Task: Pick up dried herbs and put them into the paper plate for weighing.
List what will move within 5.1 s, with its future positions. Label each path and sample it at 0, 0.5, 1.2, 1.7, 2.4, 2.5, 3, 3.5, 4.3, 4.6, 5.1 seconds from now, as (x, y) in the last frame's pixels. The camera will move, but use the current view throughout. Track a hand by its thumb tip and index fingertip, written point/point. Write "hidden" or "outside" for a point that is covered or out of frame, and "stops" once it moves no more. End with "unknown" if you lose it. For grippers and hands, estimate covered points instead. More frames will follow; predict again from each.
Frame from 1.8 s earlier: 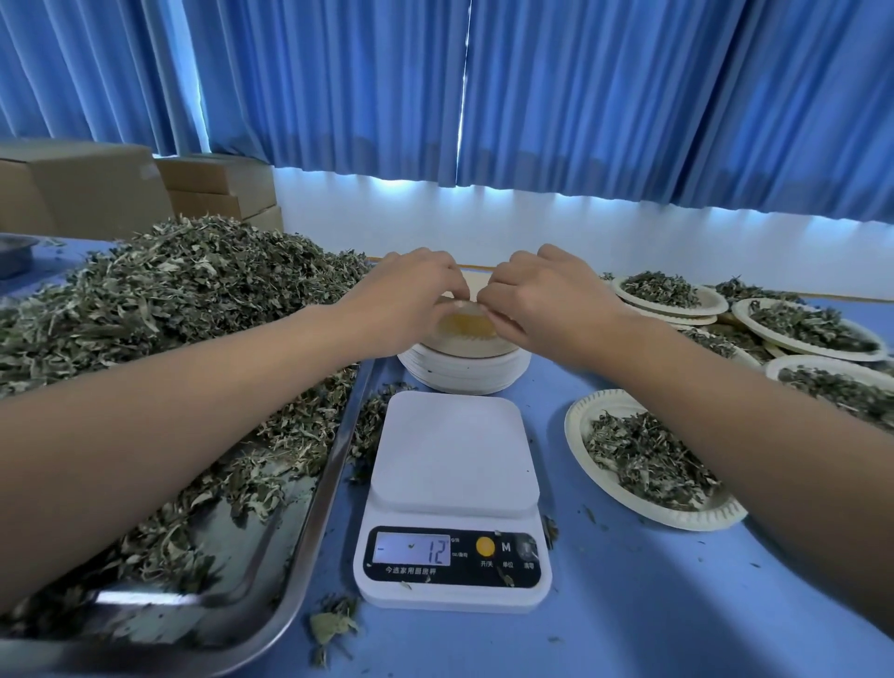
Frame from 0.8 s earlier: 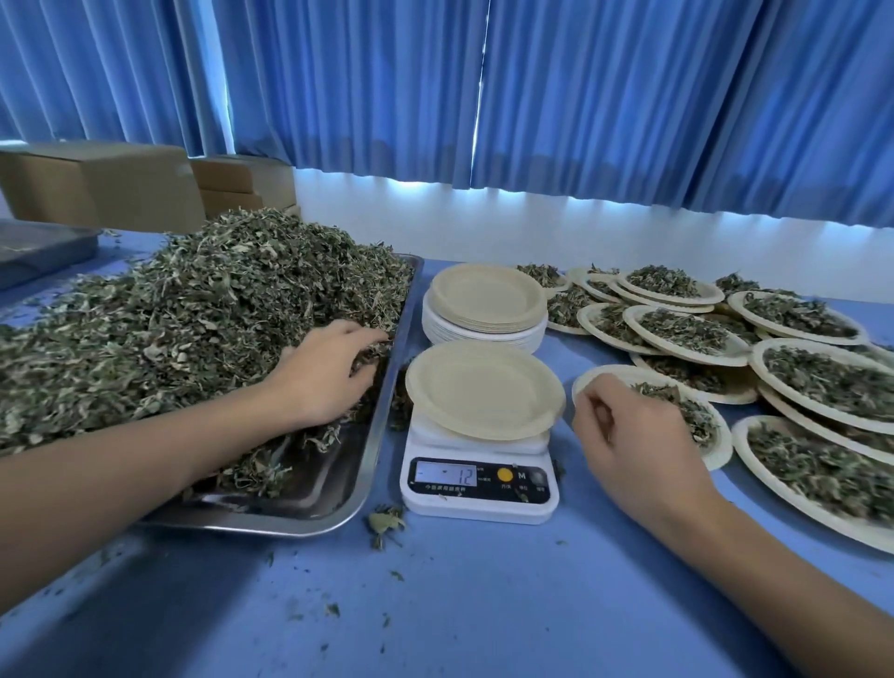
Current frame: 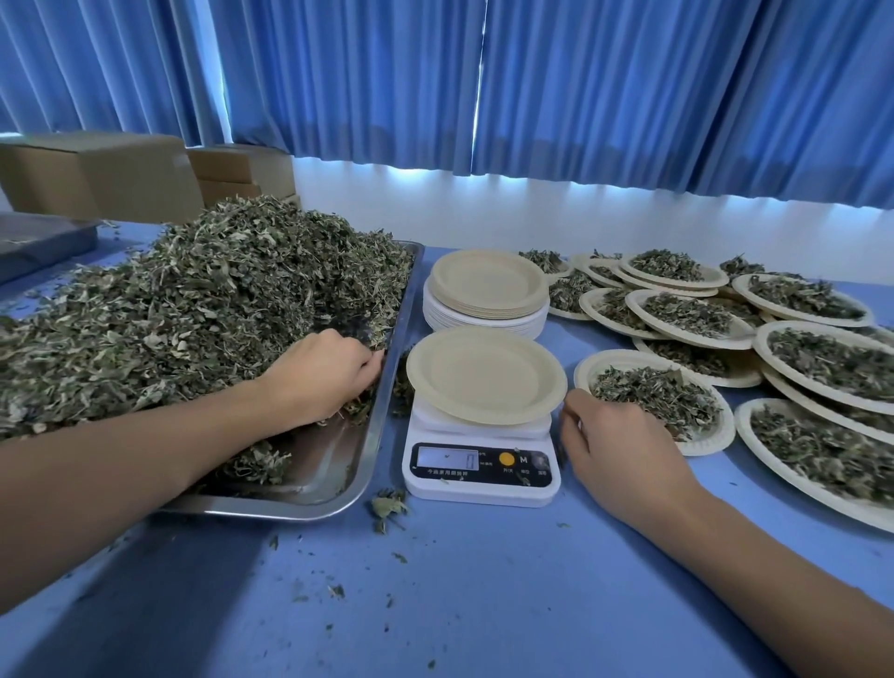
handful of dried herbs: (352, 380) (451, 323) (491, 377) (491, 377) (491, 377) (491, 377) (491, 377) hidden hidden hidden hidden
pinch of dried herbs: hidden hidden hidden (390, 309) (376, 312) (388, 308) (439, 282) (479, 343) stops
left hand: (379, 345)/(342, 382) (487, 261)/(447, 303) (397, 291)/(404, 268) (376, 316)/(395, 306) (366, 318)/(388, 313) (369, 315)/(391, 308) (432, 289)/(447, 274) (447, 326)/(474, 306) (371, 350)/(383, 344) (372, 330)/(382, 326) (360, 316)/(379, 311)

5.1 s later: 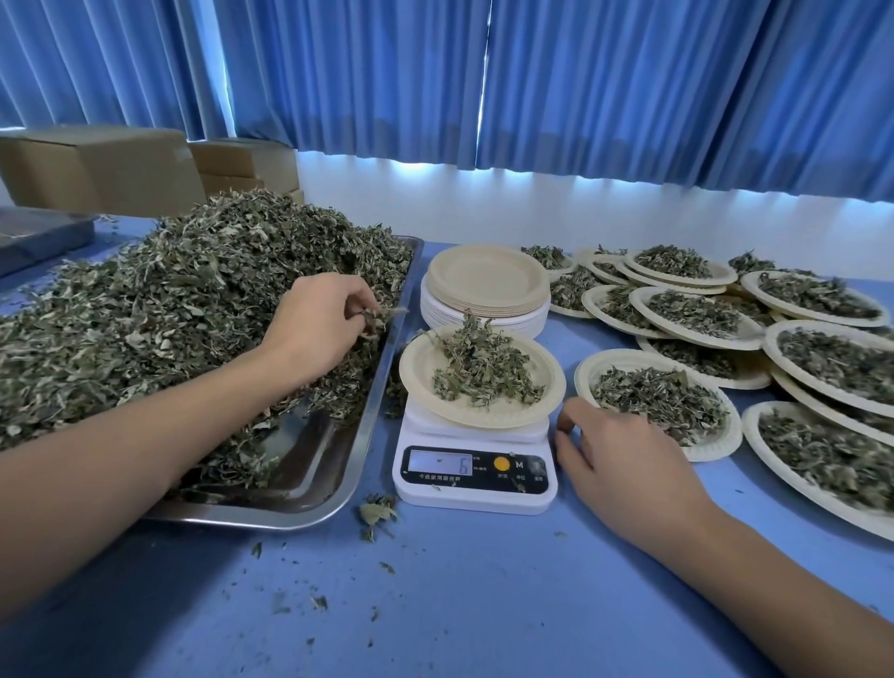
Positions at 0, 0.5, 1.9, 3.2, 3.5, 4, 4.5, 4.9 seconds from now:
small pinch of dried herbs: (377, 315) (352, 272) (373, 311) (482, 333) hidden hidden hidden hidden
left hand: (353, 313)/(373, 308) (356, 274)/(359, 266) (377, 313)/(379, 304) (493, 343)/(498, 321) (404, 314)/(398, 305) (372, 347)/(381, 324) (372, 330)/(389, 320) (357, 348)/(365, 356)

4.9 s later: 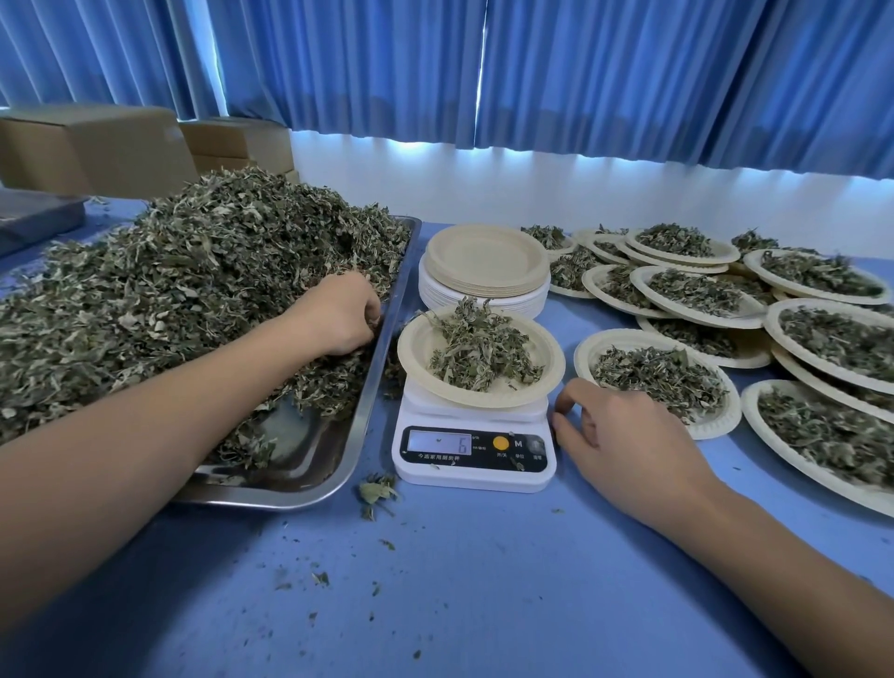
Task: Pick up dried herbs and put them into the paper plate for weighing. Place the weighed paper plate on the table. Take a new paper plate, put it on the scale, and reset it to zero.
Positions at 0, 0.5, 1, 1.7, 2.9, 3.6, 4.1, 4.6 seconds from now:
beige paper plate: (481, 356) (481, 356) (481, 356) (604, 327) (766, 276) stops
beige paper plate: (486, 257) (486, 257) (486, 257) (486, 257) (486, 257) (487, 251) (479, 255) (484, 233)
left hand: (354, 330)/(362, 337) (366, 267)/(377, 263) (413, 281)/(414, 300) (532, 290)/(524, 299) (695, 245)/(698, 250) (480, 255)/(480, 264) (468, 274)/(476, 275) (475, 235)/(481, 236)
right hand: (553, 414)/(566, 421) (553, 412)/(563, 417) (573, 372)/(584, 411) (682, 334)/(695, 363) (834, 216)/(811, 233) (490, 254)/(485, 260) (478, 277)/(484, 285) (499, 229)/(503, 234)

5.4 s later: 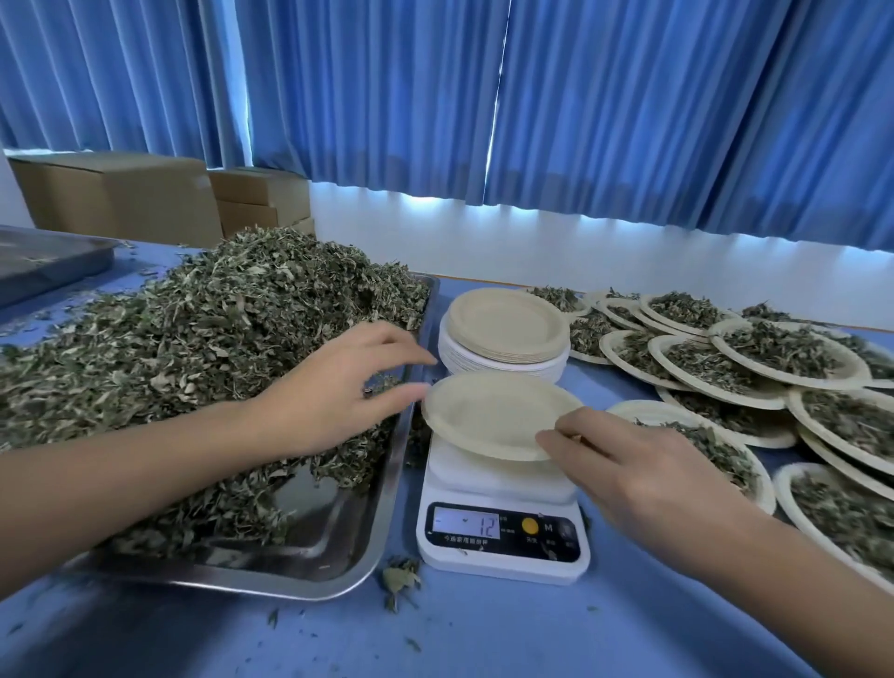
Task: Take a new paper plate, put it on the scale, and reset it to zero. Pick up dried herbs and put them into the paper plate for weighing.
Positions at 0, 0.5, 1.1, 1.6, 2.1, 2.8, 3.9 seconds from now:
beige paper plate: (503, 414) (521, 299) (509, 311) (509, 312) (512, 306) (512, 433) (499, 434)
left hand: (424, 385)/(437, 356) (506, 317)/(500, 318) (493, 333)/(494, 339) (490, 333)/(497, 337) (513, 327)/(511, 328) (491, 485)/(506, 473) (400, 329)/(377, 358)
right hand: (606, 470)/(562, 449) (563, 315)/(555, 313) (522, 329)/(534, 345) (522, 330)/(530, 345) (533, 324)/(545, 328) (577, 501)/(544, 484) (601, 489)/(637, 531)

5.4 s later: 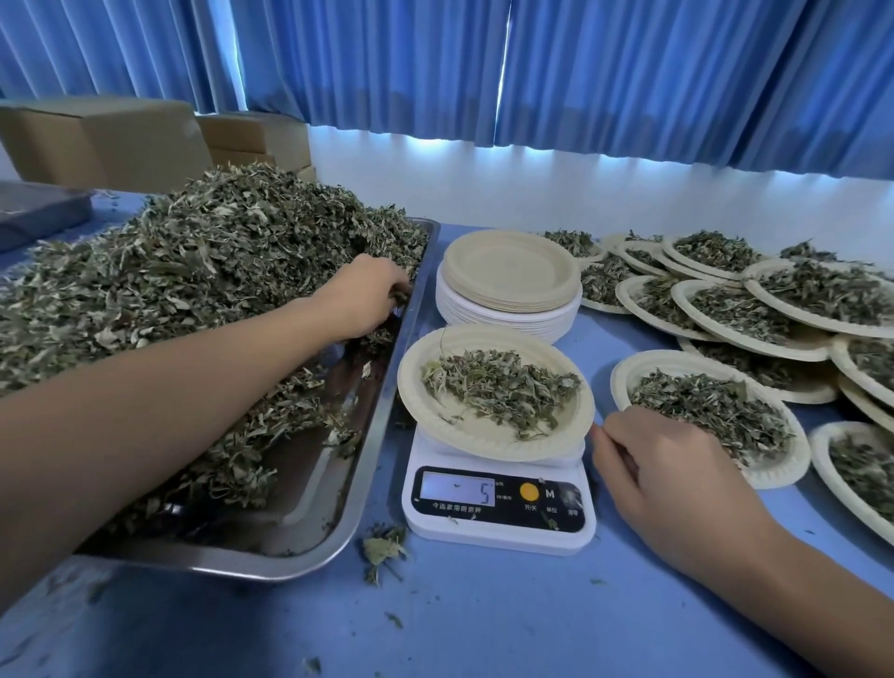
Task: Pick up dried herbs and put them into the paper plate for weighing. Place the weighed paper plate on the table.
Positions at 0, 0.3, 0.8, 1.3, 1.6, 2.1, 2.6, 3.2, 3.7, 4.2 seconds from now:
beige paper plate: (496, 391) (496, 391) (496, 391) (496, 391) (496, 391) (496, 391) (499, 392) (650, 388) (762, 414) (765, 419)
pinch of dried herbs: hidden (388, 296) (383, 282) (491, 346) (491, 346) hidden hidden hidden hidden hidden
left hand: (381, 297)/(403, 295) (380, 299)/(397, 296) (391, 292)/(397, 286) (504, 284)/(513, 294) (376, 363)/(386, 334) (372, 368)/(392, 320) (433, 326)/(413, 348) (549, 348)/(522, 356) (660, 373)/(642, 375) (665, 357)/(648, 399)
right hand: (595, 436)/(634, 475) (596, 437)/(631, 476) (596, 439)/(638, 476) (595, 440)/(638, 481) (596, 440)/(638, 479) (601, 443)/(643, 484) (600, 396)/(615, 455) (739, 376)/(757, 427) (830, 402)/outside (824, 375)/(826, 411)

